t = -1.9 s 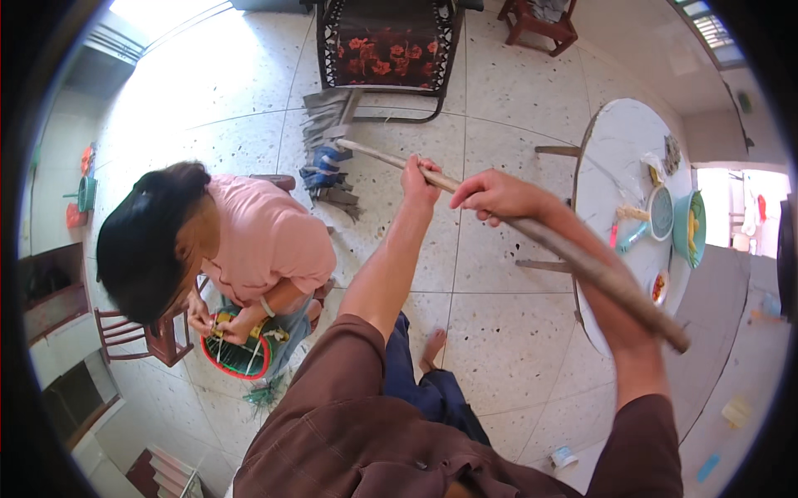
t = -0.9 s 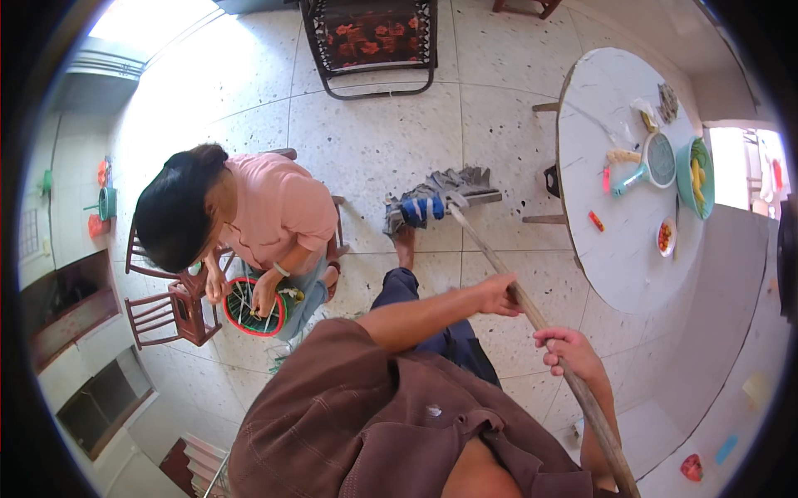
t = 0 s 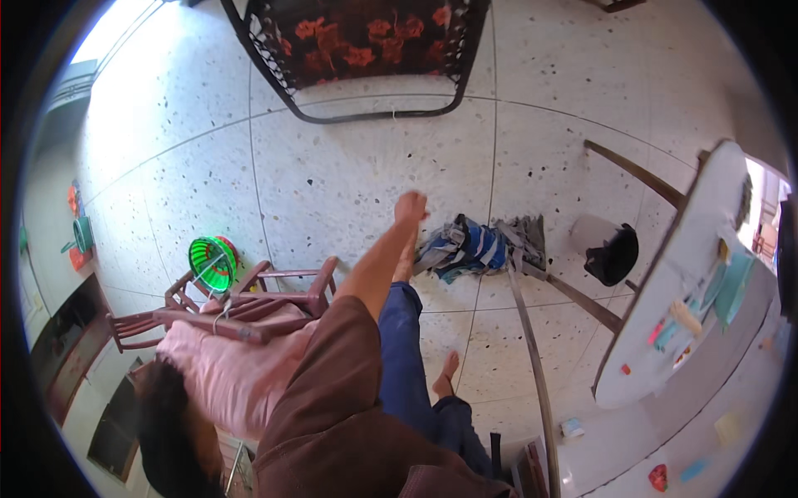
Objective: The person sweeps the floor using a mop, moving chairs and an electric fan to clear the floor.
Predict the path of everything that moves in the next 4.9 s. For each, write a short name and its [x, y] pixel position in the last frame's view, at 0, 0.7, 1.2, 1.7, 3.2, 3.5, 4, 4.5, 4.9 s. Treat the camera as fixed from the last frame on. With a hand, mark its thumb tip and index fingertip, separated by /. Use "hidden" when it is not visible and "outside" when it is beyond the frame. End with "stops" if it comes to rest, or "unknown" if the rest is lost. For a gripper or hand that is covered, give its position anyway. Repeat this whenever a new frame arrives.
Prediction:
rag mop with wooden handle: [501, 247] [497, 247] [500, 248] [497, 244] [562, 397] [563, 434] [478, 429] [303, 375] [431, 367]
left hand: [422, 195]/[423, 205] [414, 159]/[413, 166] [381, 104]/[375, 100] [341, 146]/[343, 145] [666, 440]/[680, 416] [584, 431]/[587, 419] [527, 419]/[522, 426] [423, 352]/[422, 358] [503, 353]/[502, 351]
right hand: outside outside outside outside [532, 490]/[531, 485] outside outside [461, 492]/[463, 481] [535, 487]/[531, 470]

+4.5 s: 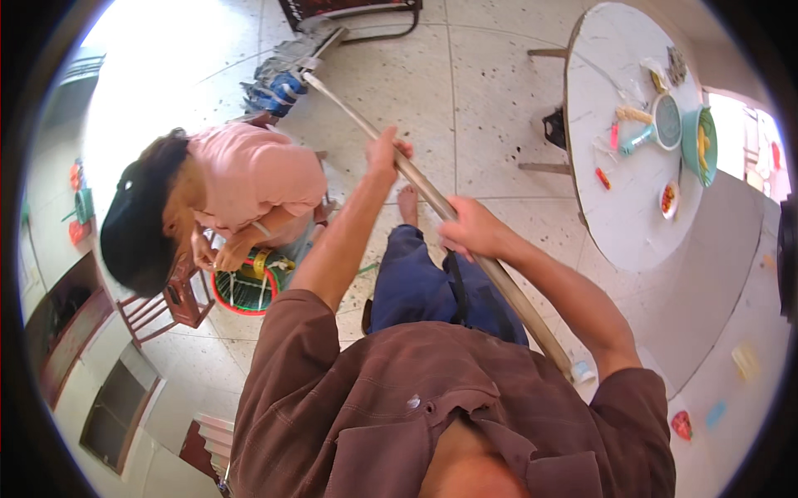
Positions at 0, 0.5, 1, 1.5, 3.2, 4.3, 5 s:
rag mop with wooden handle: [299, 72] [393, 102] [516, 267] [481, 370] [619, 357] [442, 378] [437, 405]
left hand: [391, 130]/[391, 140] [468, 155]/[468, 160] [517, 225]/[514, 231] [499, 312]/[498, 315] [627, 319]/[626, 318] [474, 317]/[473, 315] [499, 352]/[499, 350]
right hand: [443, 233]/[444, 224] [542, 256]/[528, 241] [572, 416]/[579, 403] [548, 461]/[550, 455] [661, 431]/[664, 431] [589, 425]/[588, 421] [624, 397]/[623, 395]

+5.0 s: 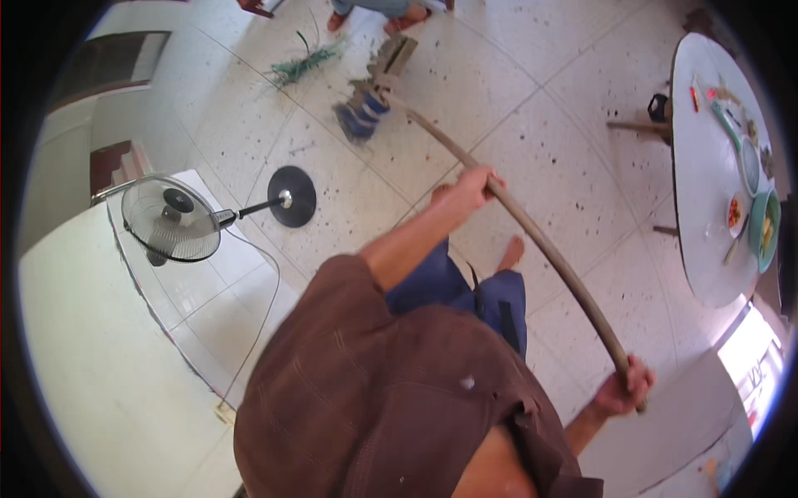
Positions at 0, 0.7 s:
rag mop with wooden handle: [379, 92] [354, 287]
left hand: [492, 173]/[493, 173] [507, 282]/[510, 288]
right hand: [642, 384]/[646, 375] [742, 410]/[743, 407]

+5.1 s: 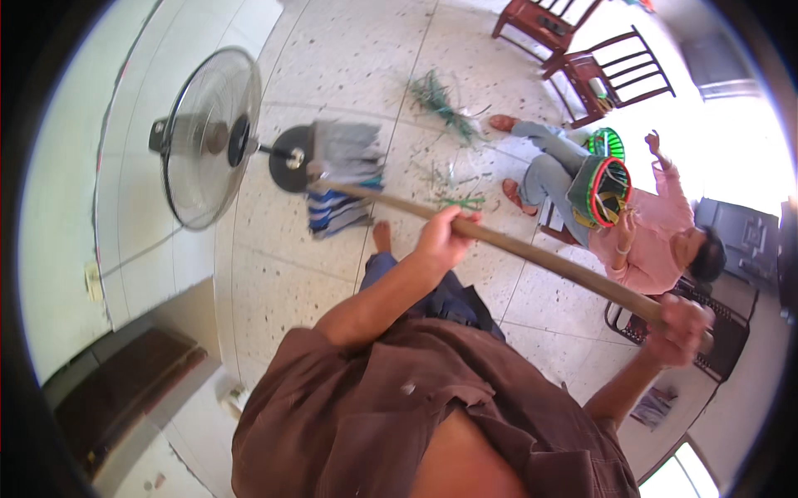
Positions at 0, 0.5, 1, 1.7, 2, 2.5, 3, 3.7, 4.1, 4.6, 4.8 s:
rag mop with wooden handle: [334, 179] [358, 190] [345, 130] [312, 16] outside outside outside outside outside outside outside
left hand: [454, 209]/[456, 214] [401, 213]/[404, 217] [416, 156]/[417, 166] [417, 47]/[419, 53] [401, 25]/[401, 29] outside outside [404, 8]/[406, 14] [446, 24]/[446, 24] outside outside
right hand: [684, 335]/[688, 324] [533, 318]/[535, 312] [749, 305]/[749, 280] [672, 119]/[682, 117] outside outside outside outside outside outside outside

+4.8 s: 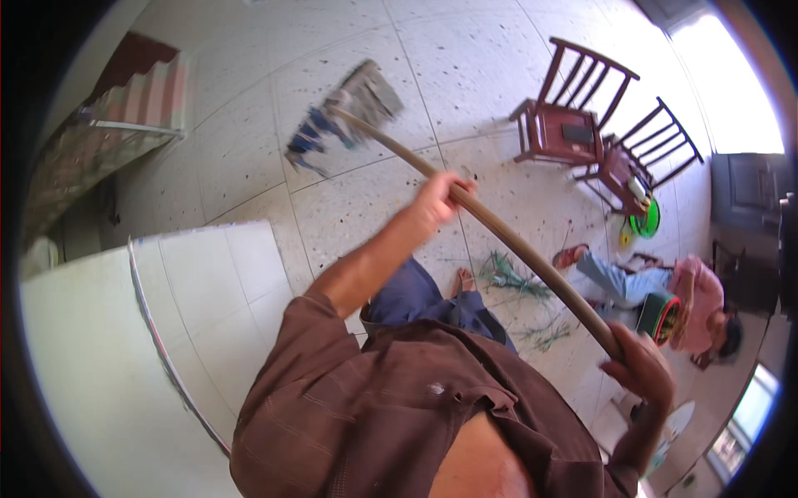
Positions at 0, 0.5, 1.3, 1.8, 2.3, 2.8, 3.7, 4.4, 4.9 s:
rag mop with wooden handle: [342, 112] [344, 73] [533, 239] [585, 295] [448, 175] [423, 201] [539, 215] [514, 207] [530, 171]
left hand: [460, 178]/[464, 181] [389, 133]/[395, 144] [543, 314]/[542, 327] [561, 347]/[558, 353] [440, 229]/[438, 237] [429, 242]/[427, 253] [471, 197]/[465, 199] [566, 47]/[566, 30] [565, 50]/[560, 47]
right hand: [604, 371]/[614, 331] [418, 191]/[428, 186] [552, 469]/[569, 453] outside [469, 461]/[493, 431] [466, 392]/[468, 388] [583, 421]/[583, 420] [468, 269]/[466, 274] [456, 224]/[459, 238]

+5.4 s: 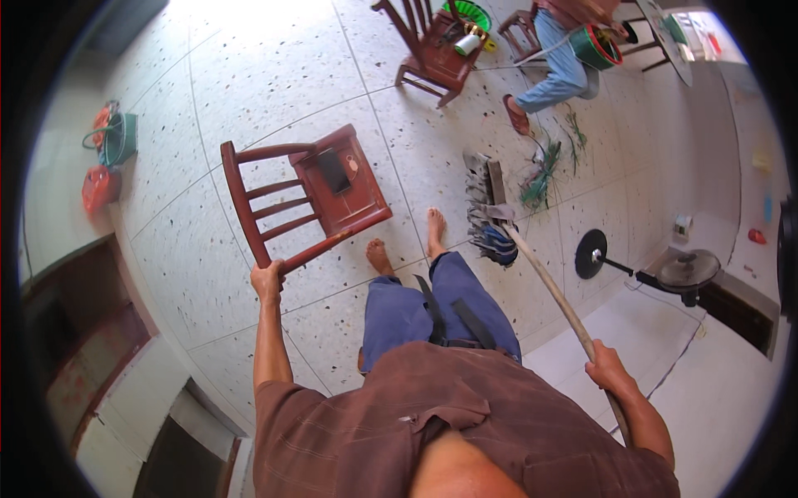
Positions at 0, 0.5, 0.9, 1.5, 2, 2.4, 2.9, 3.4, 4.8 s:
rag mop with wooden handle: [494, 212] [338, 116] [273, 68] [370, 119] [435, 179] [512, 183] [578, 194] [544, 204] [555, 234]
red-brown wooden chair: [319, 193] [297, 213] stops
left hand: [280, 260]/[273, 264] [252, 284]/[237, 288] [275, 323]/[256, 328] [365, 314]/[351, 315] [346, 292]/[332, 287] [356, 307]/[344, 304] [436, 286]/[425, 280] [570, 244]/[565, 228] [528, 229]/[530, 233]
right hand: [591, 363]/[596, 354] [543, 277]/[543, 261] [393, 111]/[401, 112] [473, 172]/[479, 174] [529, 248]/[533, 250] [576, 253]/[579, 257] [629, 289]/[628, 285] [594, 314]/[592, 309] [641, 301]/[644, 289]

